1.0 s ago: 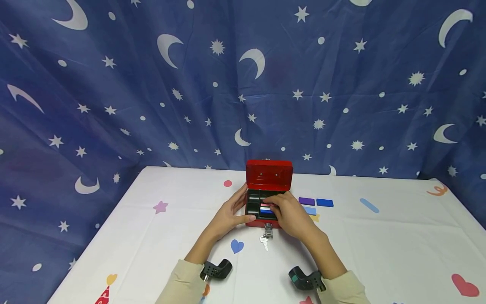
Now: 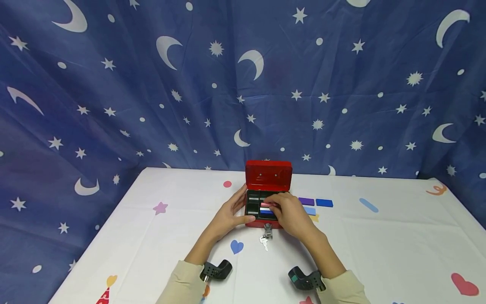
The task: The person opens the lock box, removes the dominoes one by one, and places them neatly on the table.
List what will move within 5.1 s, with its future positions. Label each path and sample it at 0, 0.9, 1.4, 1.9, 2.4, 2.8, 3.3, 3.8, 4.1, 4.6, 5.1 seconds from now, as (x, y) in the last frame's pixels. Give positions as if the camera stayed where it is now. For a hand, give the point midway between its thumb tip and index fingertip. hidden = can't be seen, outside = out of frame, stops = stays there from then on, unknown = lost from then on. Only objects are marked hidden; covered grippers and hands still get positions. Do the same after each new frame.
pink domino: (267, 204) (271, 201) (289, 199) (311, 203) (328, 211) stops
right hand: (265, 206) (269, 200) (289, 199) (311, 204) (328, 211) stops

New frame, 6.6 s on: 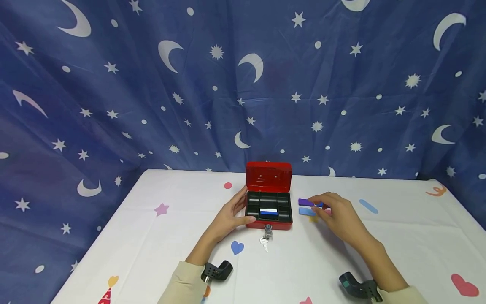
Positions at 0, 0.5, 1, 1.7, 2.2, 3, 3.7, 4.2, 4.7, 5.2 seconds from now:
right hand: (310, 206) (291, 206) (279, 211) (266, 211) (270, 215) (270, 216) (270, 214) (270, 214) (272, 208) (275, 208)

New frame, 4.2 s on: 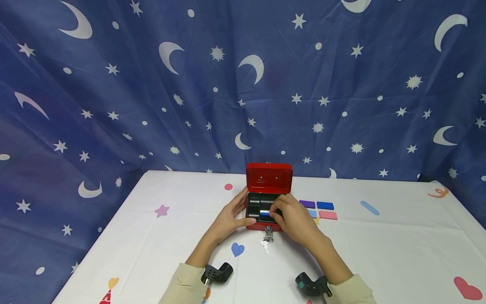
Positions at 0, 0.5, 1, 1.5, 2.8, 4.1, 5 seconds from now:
blue domino: (267, 215) (271, 208) (273, 208) (274, 209) (307, 216) (309, 225) (309, 224)
right hand: (271, 215) (273, 210) (275, 209) (275, 212) (310, 218) (311, 225) (311, 224)

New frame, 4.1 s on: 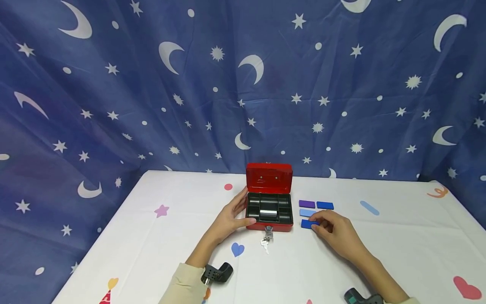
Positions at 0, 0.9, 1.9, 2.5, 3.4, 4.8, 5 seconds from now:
right hand: (311, 225) (310, 224) (311, 224) (311, 224) (310, 224) (283, 204) (275, 205)

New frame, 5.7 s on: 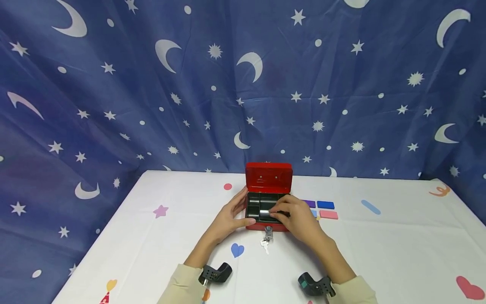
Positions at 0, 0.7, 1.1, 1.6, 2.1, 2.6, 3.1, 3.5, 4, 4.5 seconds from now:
white domino: (267, 212) (266, 213) (267, 213) (267, 213) (267, 213) (267, 212) (272, 205) (293, 202) (319, 214) (331, 223)
right hand: (270, 215) (271, 217) (270, 215) (271, 216) (270, 215) (270, 213) (277, 206) (298, 204) (323, 214) (333, 222)

